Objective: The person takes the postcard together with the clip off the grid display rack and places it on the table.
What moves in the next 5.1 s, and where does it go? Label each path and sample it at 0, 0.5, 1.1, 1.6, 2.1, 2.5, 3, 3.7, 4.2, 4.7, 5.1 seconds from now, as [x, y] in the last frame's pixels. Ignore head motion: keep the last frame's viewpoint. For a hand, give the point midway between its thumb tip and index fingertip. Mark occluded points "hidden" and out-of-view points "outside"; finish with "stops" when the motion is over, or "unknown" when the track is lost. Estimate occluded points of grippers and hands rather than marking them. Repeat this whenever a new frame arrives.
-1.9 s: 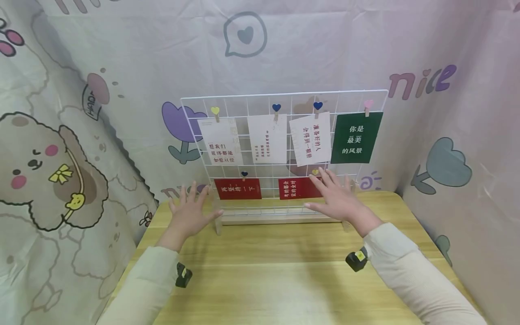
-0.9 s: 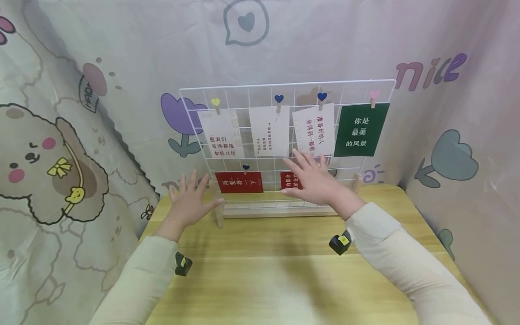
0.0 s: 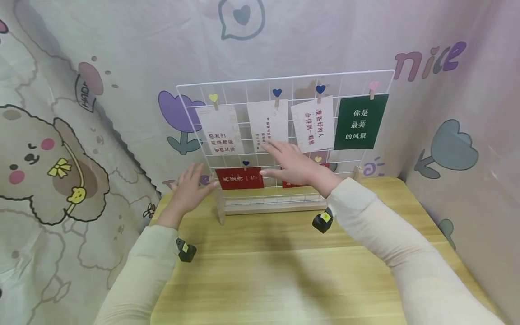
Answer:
left hand: [203, 172] [199, 166] [200, 161] [201, 154] [201, 150] [202, 149] [201, 146] [205, 146] [208, 147] [207, 147] [203, 149]
right hand: [254, 159] [249, 138] [238, 124] [233, 113] [224, 105] [219, 100] [213, 93] [209, 94] stops

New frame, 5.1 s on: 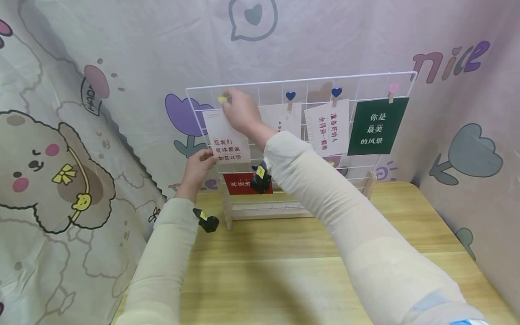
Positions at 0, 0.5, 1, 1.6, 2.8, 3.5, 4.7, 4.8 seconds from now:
white postcard with three rows of red text: [227, 136] [222, 136] [219, 138] [218, 136] [217, 137] [216, 139] [222, 162] [222, 163]
yellow heart clip: [223, 101] [219, 101] [216, 101] [215, 104] [220, 100] [221, 102] [243, 134] [246, 135]
left hand: [211, 153] [205, 154] [202, 155] [199, 154] [198, 154] [197, 158] [202, 178] [202, 179]
right hand: [216, 94] [212, 95] [209, 95] [209, 97] [213, 93] [215, 95] [238, 128] [241, 130]

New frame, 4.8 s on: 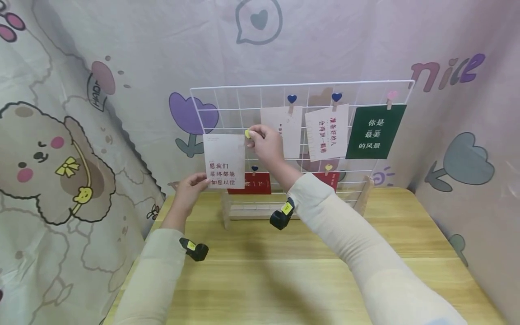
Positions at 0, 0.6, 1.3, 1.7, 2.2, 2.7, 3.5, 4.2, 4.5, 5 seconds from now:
white postcard with three rows of red text: [224, 162] [227, 176] [233, 194] [233, 204] [228, 217] [220, 228] [220, 235] [223, 243] [223, 246] [222, 253]
yellow heart clip: [248, 135] [272, 159] [302, 184] [322, 197] [347, 217] [366, 233] [382, 242] [379, 247] stops
left hand: [204, 177] [206, 193] [213, 212] [213, 222] [209, 235] [200, 246] [198, 254] [201, 261] [201, 263] [199, 270]
right hand: [243, 130] [267, 154] [298, 180] [318, 194] [343, 214] [365, 232] [383, 242] [381, 247] [381, 251] [379, 252]

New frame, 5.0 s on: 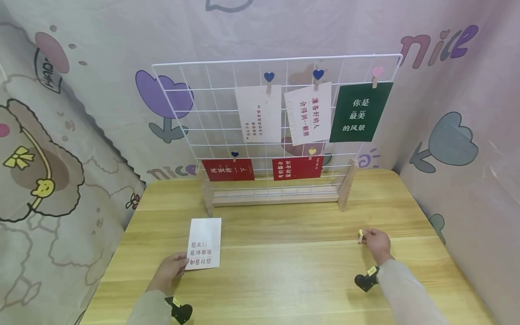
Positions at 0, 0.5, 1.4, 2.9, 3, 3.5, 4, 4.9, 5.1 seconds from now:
left hand: [181, 261] [182, 262] [181, 261] [175, 252] [174, 250] [180, 239] [188, 220] [204, 190] [207, 185]
right hand: [362, 236] [361, 235] [361, 235] [357, 216] [356, 215] [347, 204] [339, 187] [321, 149] [320, 144]

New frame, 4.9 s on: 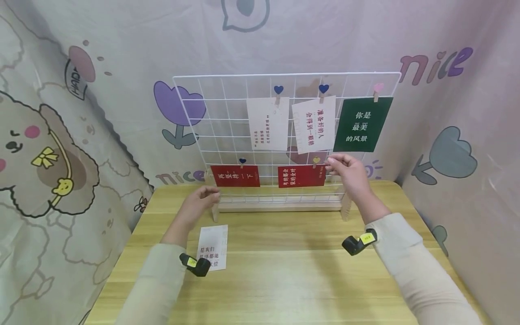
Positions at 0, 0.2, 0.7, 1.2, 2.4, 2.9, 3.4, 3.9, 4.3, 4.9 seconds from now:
left hand: [213, 193] [216, 188] [223, 178] [230, 168] [238, 154] [242, 147] [243, 143] [245, 141] stops
right hand: [325, 157] [324, 152] [317, 136] [309, 125] [292, 94] [284, 86] [280, 82] [278, 80] stops

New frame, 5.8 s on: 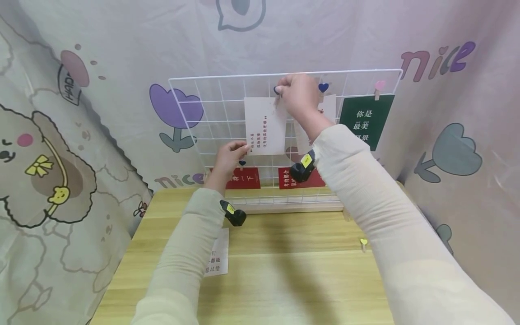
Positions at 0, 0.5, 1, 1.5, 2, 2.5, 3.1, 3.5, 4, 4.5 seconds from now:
white postcard with small vertical red text: [266, 126] [264, 127] [263, 125] [262, 128] [262, 133] [263, 141] [264, 156] [264, 164] [264, 178] [264, 186]
blue heart clip: [277, 93] [276, 93] [276, 90] [280, 89] [280, 92] [279, 103] [284, 120] [291, 131] [296, 147] [302, 161]
left hand: [244, 144] [242, 144] [240, 143] [239, 146] [238, 149] [239, 158] [241, 172] [241, 180] [240, 194] [240, 202]
right hand: [273, 84] [272, 84] [272, 81] [276, 79] [277, 84] [277, 95] [282, 112] [288, 125] [293, 143] [300, 157]

